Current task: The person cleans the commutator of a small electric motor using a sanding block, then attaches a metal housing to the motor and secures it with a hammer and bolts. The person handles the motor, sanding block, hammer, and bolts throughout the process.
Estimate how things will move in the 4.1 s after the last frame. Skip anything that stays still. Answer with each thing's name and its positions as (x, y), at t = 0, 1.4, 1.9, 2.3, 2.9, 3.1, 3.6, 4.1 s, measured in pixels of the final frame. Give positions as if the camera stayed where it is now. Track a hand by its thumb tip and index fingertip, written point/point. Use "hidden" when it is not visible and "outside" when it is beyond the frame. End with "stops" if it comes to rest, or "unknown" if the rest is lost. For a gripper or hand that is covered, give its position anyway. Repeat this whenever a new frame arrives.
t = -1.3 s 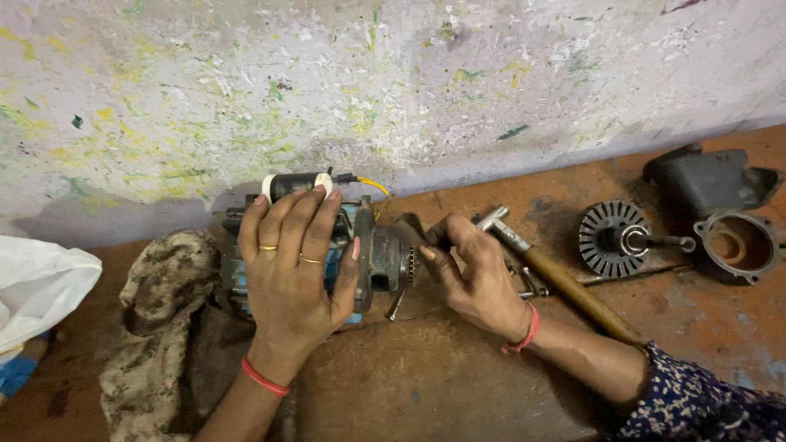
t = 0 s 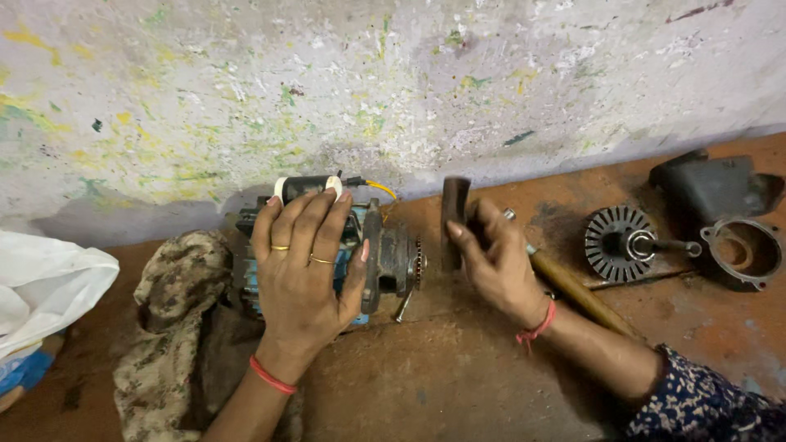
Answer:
dark folded sandpaper strip: (453, 222) (428, 230) (449, 262) (435, 276) (432, 280) (432, 277) (431, 277) (430, 295)
right hand: (452, 229)/(460, 237) (436, 245)/(456, 251) (451, 261)/(454, 259) (436, 274)/(443, 282) (434, 277)/(445, 285) (435, 273)/(446, 285) (432, 271)/(443, 284) (428, 291)/(438, 299)

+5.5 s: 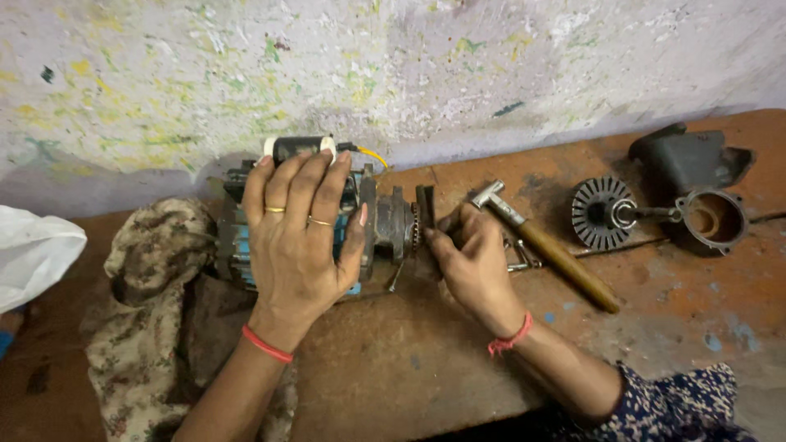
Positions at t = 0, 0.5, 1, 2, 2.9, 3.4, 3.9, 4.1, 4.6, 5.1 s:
dark folded sandpaper strip: (426, 228) (427, 226) (450, 233) (425, 250) (423, 249) (424, 258) (426, 254) (426, 257) (424, 249) (426, 256)
right hand: (431, 237)/(440, 243) (431, 236)/(440, 245) (447, 237)/(454, 241) (425, 251)/(436, 263) (424, 250)/(434, 260) (425, 258)/(434, 264) (425, 258)/(440, 264) (423, 257)/(427, 257) (422, 254)/(430, 258) (424, 256)/(424, 240)

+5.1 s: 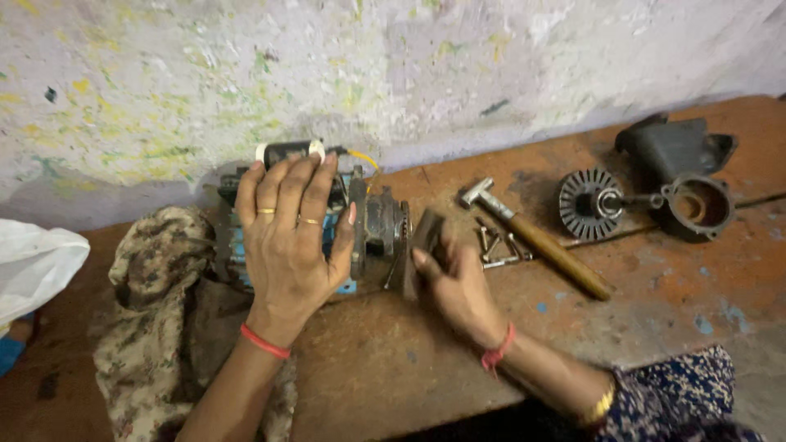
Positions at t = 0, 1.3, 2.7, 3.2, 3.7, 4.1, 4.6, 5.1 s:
dark folded sandpaper strip: (420, 252) (417, 241) (415, 222) (424, 232) (417, 225) (415, 235) (433, 218) (424, 223)
right hand: (418, 251)/(418, 236) (413, 236)/(413, 235) (418, 222)/(435, 233) (424, 234)/(438, 236) (418, 216)/(431, 223) (410, 226)/(424, 231) (432, 211)/(444, 216) (416, 220)/(417, 210)

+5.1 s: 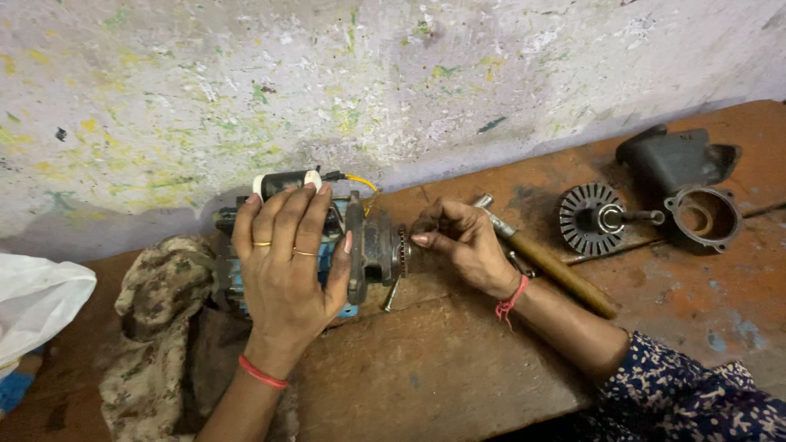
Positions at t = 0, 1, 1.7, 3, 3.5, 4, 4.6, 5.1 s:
dark folded sandpaper strip: (425, 243) (429, 256) (428, 253) (416, 249) (415, 252) (413, 258) (419, 241) (420, 246)
right hand: (417, 240)/(417, 230) (443, 248)/(443, 237) (434, 257)/(441, 256) (421, 248)/(422, 246) (428, 248)/(433, 245) (427, 249)/(430, 246) (420, 243)/(428, 249) (430, 243)/(426, 240)

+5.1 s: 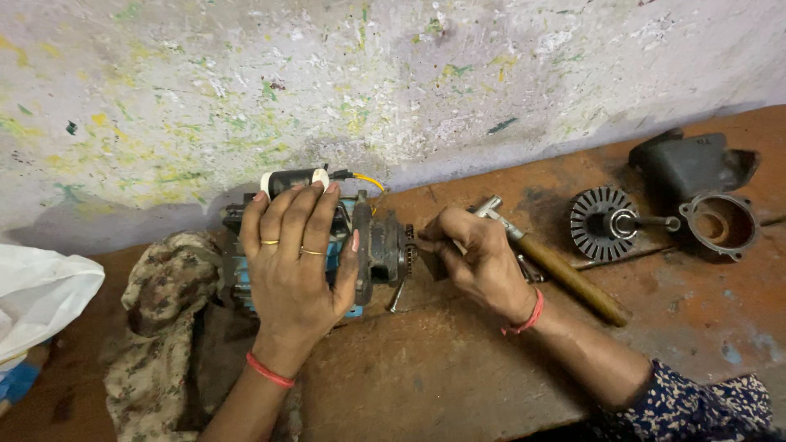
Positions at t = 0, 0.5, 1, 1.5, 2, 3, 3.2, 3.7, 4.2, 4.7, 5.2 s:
right hand: (438, 245)/(434, 242) (428, 246)/(433, 249) (425, 246)/(433, 246) (425, 244)/(436, 249) (428, 245)/(429, 248) (427, 243)/(429, 249) (423, 243)/(429, 249) (430, 244)/(441, 250) (433, 249)/(441, 247) (425, 248)/(434, 250) (426, 255)/(451, 253)

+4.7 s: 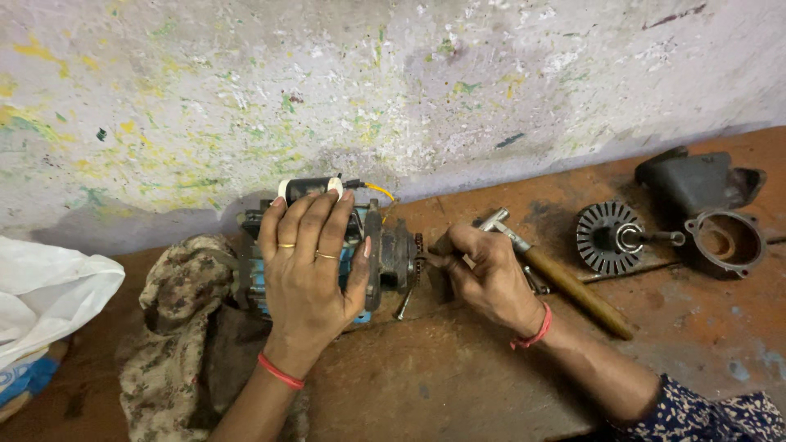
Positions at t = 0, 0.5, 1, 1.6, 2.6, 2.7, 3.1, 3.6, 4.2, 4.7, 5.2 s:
dark folded sandpaper strip: (436, 262) (436, 257) (449, 267) (425, 264) (414, 274) (413, 274) (412, 267) (413, 270) (413, 271) (415, 270) (412, 258)
left hand: (365, 239)/(348, 192) (366, 238)/(348, 190) (365, 240)/(348, 192) (445, 329)/(419, 292) (418, 318)/(408, 317) (421, 329)/(410, 321) (412, 312)/(401, 309) (413, 334)/(400, 311) (416, 335)/(406, 323) (406, 330)/(403, 316) (410, 304)/(401, 310)
right hand: (435, 254)/(444, 257) (436, 262)/(460, 260) (448, 258)/(462, 244) (420, 260)/(440, 233) (438, 258)/(425, 253) (444, 265)/(425, 252) (437, 240)/(424, 233) (447, 255)/(425, 253) (454, 256)/(429, 247) (456, 250)/(429, 251) (423, 225)/(423, 220)

